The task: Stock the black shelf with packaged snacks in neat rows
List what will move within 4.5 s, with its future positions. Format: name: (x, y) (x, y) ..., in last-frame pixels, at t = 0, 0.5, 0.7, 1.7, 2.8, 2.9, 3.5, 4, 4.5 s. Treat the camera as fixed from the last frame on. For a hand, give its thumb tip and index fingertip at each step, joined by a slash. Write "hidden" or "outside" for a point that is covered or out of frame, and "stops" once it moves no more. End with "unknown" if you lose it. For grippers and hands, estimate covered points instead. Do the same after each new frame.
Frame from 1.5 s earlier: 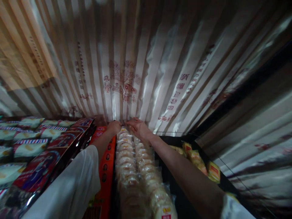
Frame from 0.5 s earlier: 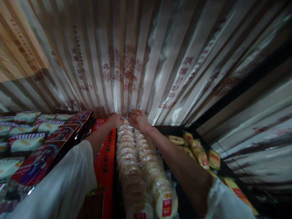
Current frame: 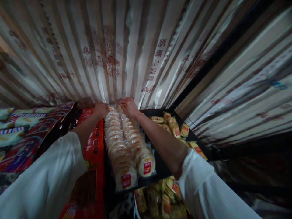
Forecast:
right hand: (121, 105)/(119, 107) (120, 107)/(117, 108) (118, 108)/(116, 108) (115, 105)/(113, 105) (118, 112)/(117, 113) (118, 110)/(117, 111) (117, 119)/(117, 118) (117, 114)/(116, 113) (118, 120)/(117, 121)

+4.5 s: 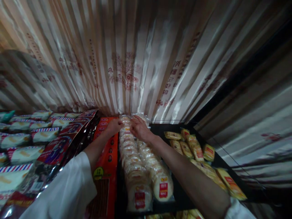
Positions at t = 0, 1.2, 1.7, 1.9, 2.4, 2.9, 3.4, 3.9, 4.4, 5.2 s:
left hand: (123, 124)/(123, 126) (124, 128)/(120, 125) (124, 133)/(121, 128) (124, 133)/(120, 126) (125, 138)/(121, 130) unknown
right hand: (132, 131)/(131, 131) (132, 132)/(131, 132) (134, 143)/(135, 142) (134, 139)/(133, 140) (134, 145)/(134, 145) (133, 141)/(132, 141) (135, 153)/(134, 152) (132, 145)/(130, 144) (137, 160)/(137, 161) (140, 167)/(141, 166)

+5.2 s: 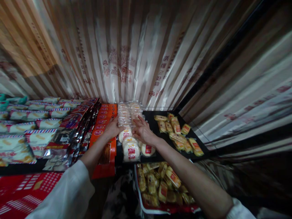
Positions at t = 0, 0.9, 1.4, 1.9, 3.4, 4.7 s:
left hand: (124, 128)/(121, 117) (125, 134)/(120, 122) (130, 162)/(130, 148) (129, 160)/(130, 153) (128, 103)/(131, 103) (130, 100)/(131, 100)
right hand: (134, 135)/(134, 135) (136, 145)/(136, 142) (136, 145)/(136, 143) (135, 139)/(134, 139) (142, 101)/(140, 102) (141, 103)/(140, 104)

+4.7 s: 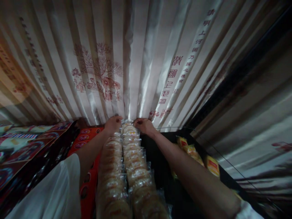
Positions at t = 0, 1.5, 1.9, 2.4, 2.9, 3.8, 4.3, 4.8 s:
row of clear-wrapped round rice crackers: (137, 169) (139, 176) stops
left hand: (120, 121)/(122, 119) (127, 128)/(125, 124) (128, 133)/(125, 124) (129, 138)/(126, 124) (130, 139)/(126, 126) (131, 151)/(126, 136) (129, 150)/(127, 137) (131, 155)/(128, 141)
right hand: (135, 124)/(134, 125) (138, 133)/(138, 135) (138, 133)/(141, 138) (138, 134)/(139, 137) (140, 144)/(140, 147) (142, 146)/(141, 149) (143, 155)/(142, 157) (145, 157)/(146, 161)

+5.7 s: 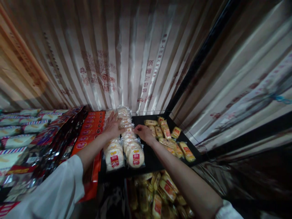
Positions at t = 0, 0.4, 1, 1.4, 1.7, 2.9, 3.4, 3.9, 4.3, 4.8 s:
left hand: (125, 129)/(122, 120) (125, 131)/(122, 122) (126, 132)/(122, 122) (125, 135)/(122, 124) (125, 134)/(122, 124) (124, 179)/(123, 164) (120, 185)/(119, 170) (128, 207)/(131, 193) (113, 181)/(108, 166) (125, 162)/(125, 149)
right hand: (133, 130)/(134, 132) (136, 130)/(138, 135) (136, 131)/(137, 134) (137, 137)/(139, 140) (138, 136)/(138, 139) (140, 143)/(141, 142) (138, 156)/(143, 143) (168, 186)/(164, 180) (156, 172)/(153, 161) (142, 131)/(140, 126)

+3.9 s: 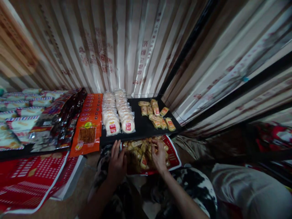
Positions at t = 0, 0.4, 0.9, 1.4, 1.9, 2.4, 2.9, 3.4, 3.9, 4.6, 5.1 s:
left hand: (124, 155)/(126, 147) (113, 139)/(109, 130) (122, 128)/(122, 119) (131, 129)/(132, 121) (129, 126)/(131, 122) (123, 126)/(126, 122) (127, 129)/(126, 121) (128, 130)/(127, 122) (128, 130)/(128, 122) (127, 127)/(126, 120) (126, 126)/(125, 119)
right hand: (153, 144)/(151, 141) (145, 133)/(143, 127) (136, 107)/(135, 104) (136, 96)/(132, 96) (128, 90)/(123, 92) (126, 90)/(122, 91) (129, 92)/(123, 92) (126, 93)/(120, 93) (132, 95)/(127, 94) (125, 92)/(120, 92) (125, 91)/(120, 92)

